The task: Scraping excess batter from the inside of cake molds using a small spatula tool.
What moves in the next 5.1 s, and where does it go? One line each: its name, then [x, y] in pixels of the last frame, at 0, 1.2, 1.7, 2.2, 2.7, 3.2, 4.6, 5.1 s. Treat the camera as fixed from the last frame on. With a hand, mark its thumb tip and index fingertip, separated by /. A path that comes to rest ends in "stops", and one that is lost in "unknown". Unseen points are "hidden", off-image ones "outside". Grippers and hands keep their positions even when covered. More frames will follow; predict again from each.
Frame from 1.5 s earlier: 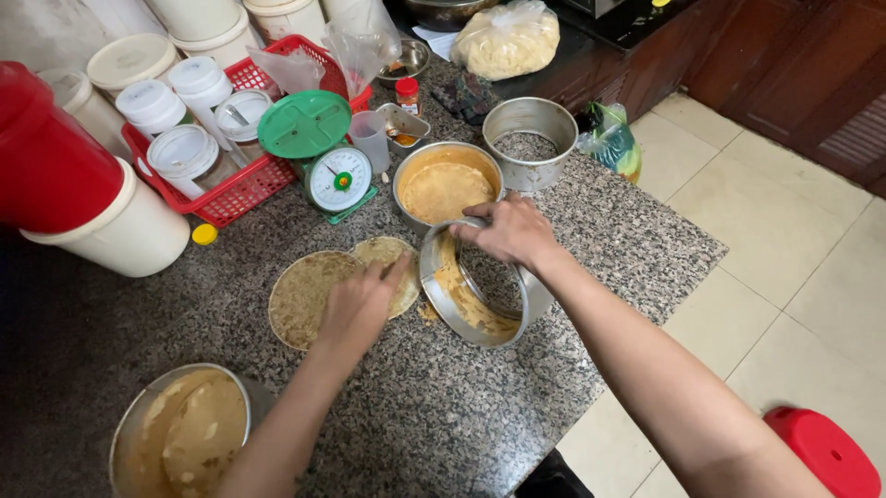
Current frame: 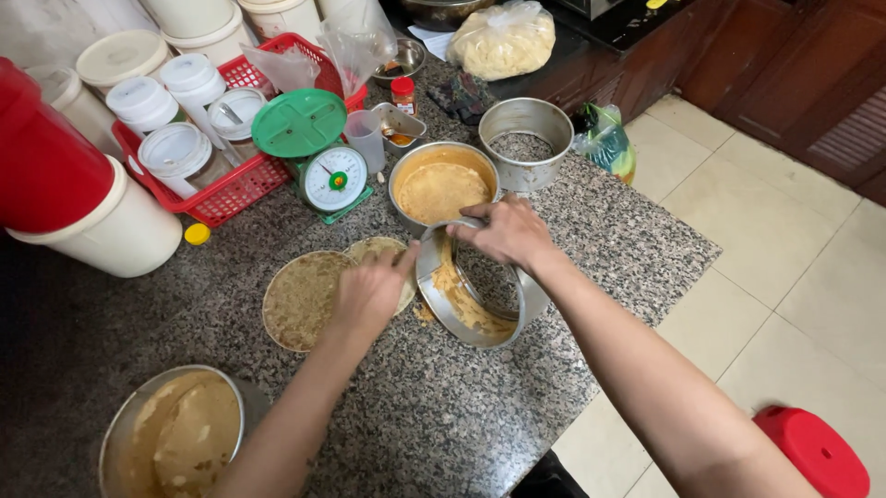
small metal spatula: [413, 255] [425, 272] [428, 275] [433, 274] [441, 261] [440, 258] [411, 288] [423, 277]
left hand: [374, 267]/[412, 239] [399, 283]/[400, 278] [408, 293]/[408, 294] [420, 296]/[407, 298] [434, 289]/[428, 297] [425, 277]/[420, 290] [387, 300]/[395, 305] [403, 288]/[414, 286]

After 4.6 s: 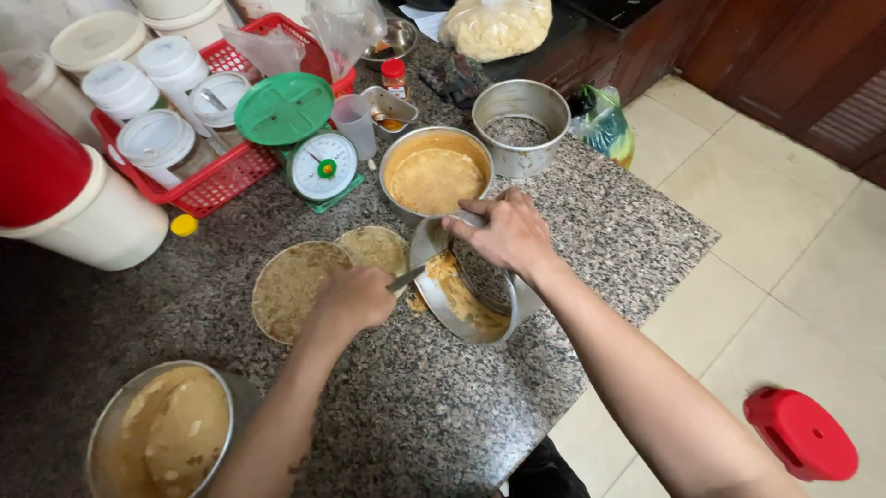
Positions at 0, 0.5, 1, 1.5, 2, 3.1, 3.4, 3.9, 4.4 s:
metal cake ring with crumb residue: [475, 279] [470, 281] [469, 283] [475, 281] [471, 282] [469, 265] stops
small metal spatula: [404, 279] [417, 268] [400, 279] [426, 258] [412, 268] [400, 272] [404, 267] [414, 252] [417, 246]
left hand: [380, 292]/[388, 297] [396, 280]/[407, 277] [379, 299]/[380, 308] [409, 275]/[404, 276] [390, 281]/[386, 286] [371, 297]/[394, 265] [367, 289]/[399, 264] [397, 267]/[414, 244] [413, 265]/[409, 256]
right hand: [444, 223]/[464, 203] [447, 230]/[469, 204] [445, 233]/[466, 208] [447, 239]/[462, 210] [444, 234]/[461, 208] [466, 226]/[477, 196] stops

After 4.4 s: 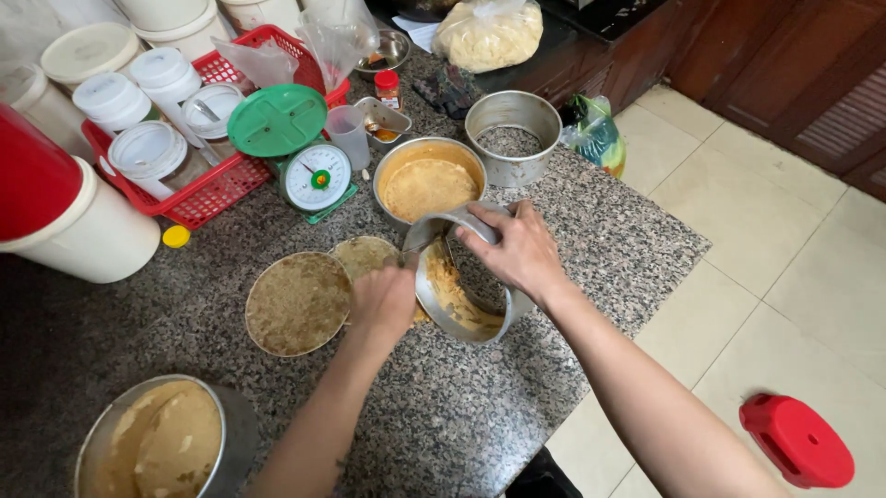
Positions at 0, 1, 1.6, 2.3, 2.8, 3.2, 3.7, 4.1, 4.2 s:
small metal spatula: [411, 259] [401, 264] [392, 268] [397, 263] [409, 240] [409, 255] [400, 265] [417, 253] [405, 257]
left hand: [408, 278]/[403, 269] [377, 290]/[373, 299] [371, 281]/[364, 275] [375, 275]/[365, 263] [391, 254]/[391, 258] [398, 276]/[390, 290] [391, 302]/[385, 290] [403, 281]/[392, 294] [386, 280]/[384, 285]
right hand: [458, 235]/[473, 207] [449, 240]/[463, 211] [446, 247]/[457, 214] [442, 244]/[454, 213] [450, 237]/[463, 206] stops

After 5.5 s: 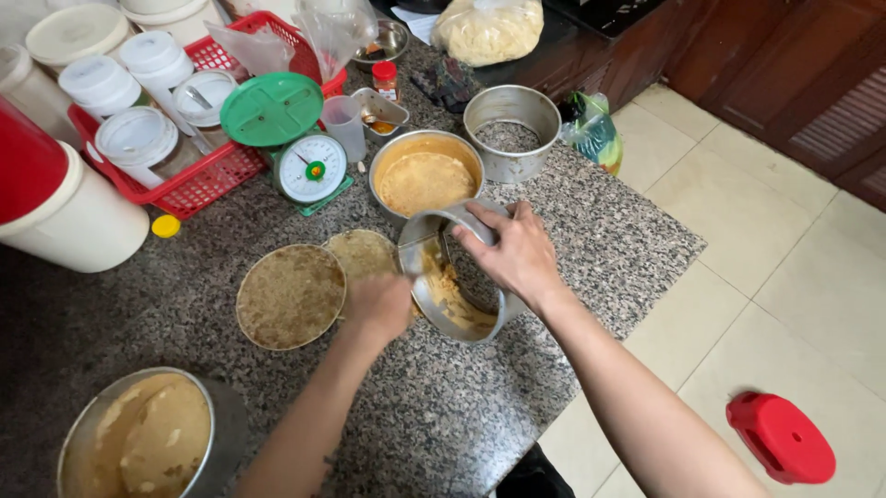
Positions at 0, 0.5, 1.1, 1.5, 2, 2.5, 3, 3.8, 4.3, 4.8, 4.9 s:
small metal spatula: [414, 278] [420, 281] [425, 255] [426, 280] [418, 285] [418, 288] [416, 292] [403, 284] [402, 291] [394, 295] [395, 264]
left hand: [404, 297]/[402, 302] [403, 302]/[394, 312] [412, 275]/[407, 291] [412, 302]/[398, 305] [391, 302]/[393, 297] [384, 302]/[418, 292] [376, 310]/[412, 294] [368, 308]/[395, 280] [365, 312]/[406, 297] [357, 321]/[398, 298] [358, 289]/[388, 271]

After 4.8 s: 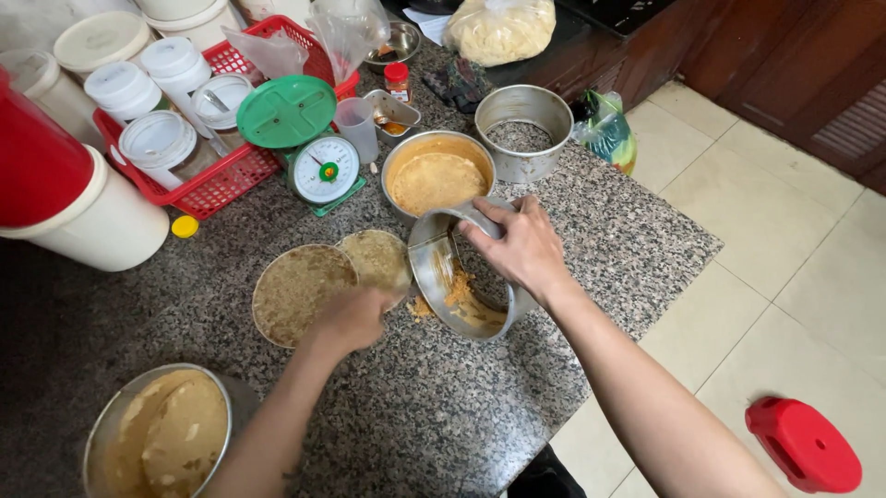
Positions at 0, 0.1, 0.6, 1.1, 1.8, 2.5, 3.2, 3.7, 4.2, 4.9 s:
metal cake ring with crumb residue: [472, 271] [473, 270] [471, 273] [473, 273] [475, 273] [514, 294] [495, 280] stops
small metal spatula: [403, 292] [404, 262] [411, 256] [411, 256] [408, 266] [438, 264] [434, 290] [429, 248] [437, 310] [414, 269]
left hand: [366, 318]/[406, 295] [367, 286]/[396, 268] [377, 282]/[405, 262] [386, 280]/[407, 261] [379, 293]/[409, 263] [406, 291]/[436, 258] [402, 316]/[433, 297] [398, 274]/[428, 247] [396, 335]/[440, 314] [391, 302]/[419, 268]
right hand: [461, 227]/[478, 201] [464, 227]/[482, 199] [464, 229]/[482, 204] [465, 229]/[481, 202] [465, 232]/[482, 206] [504, 260]/[520, 208] [497, 249]/[493, 209] [494, 246]/[490, 208] [488, 241]/[490, 205] [486, 239]/[487, 204]

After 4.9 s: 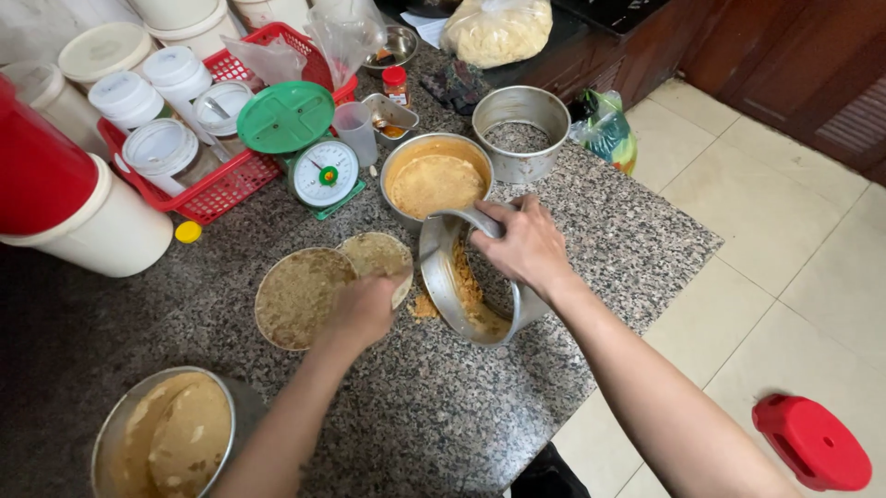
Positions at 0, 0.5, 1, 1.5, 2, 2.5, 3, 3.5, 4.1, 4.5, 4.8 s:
metal cake ring with crumb residue: [482, 275] [480, 279] [481, 275] [482, 276] [504, 292] [486, 282] [480, 281] [478, 282] [475, 285] stops
small metal spatula: [408, 270] [422, 315] [418, 254] [424, 299] [443, 249] [440, 276] [443, 286] [423, 272] [423, 240] [421, 239] [413, 286]
left hand: [386, 303]/[414, 268] [379, 333]/[431, 316] [390, 282]/[416, 255] [392, 320]/[439, 301] [409, 271]/[449, 238] [430, 295]/[426, 299] [421, 315]/[427, 305] [410, 293]/[416, 285] [395, 258]/[426, 233] [395, 261]/[423, 232] [385, 307]/[428, 289]
right hand: [478, 238]/[479, 203] [474, 241]/[477, 206] [477, 238]/[479, 202] [477, 238]/[481, 202] [489, 244]/[503, 207] [474, 216]/[488, 207] [467, 205]/[479, 204] [469, 205]/[479, 203] [457, 211]/[468, 207] [453, 213]/[463, 208] [448, 215]/[461, 210]

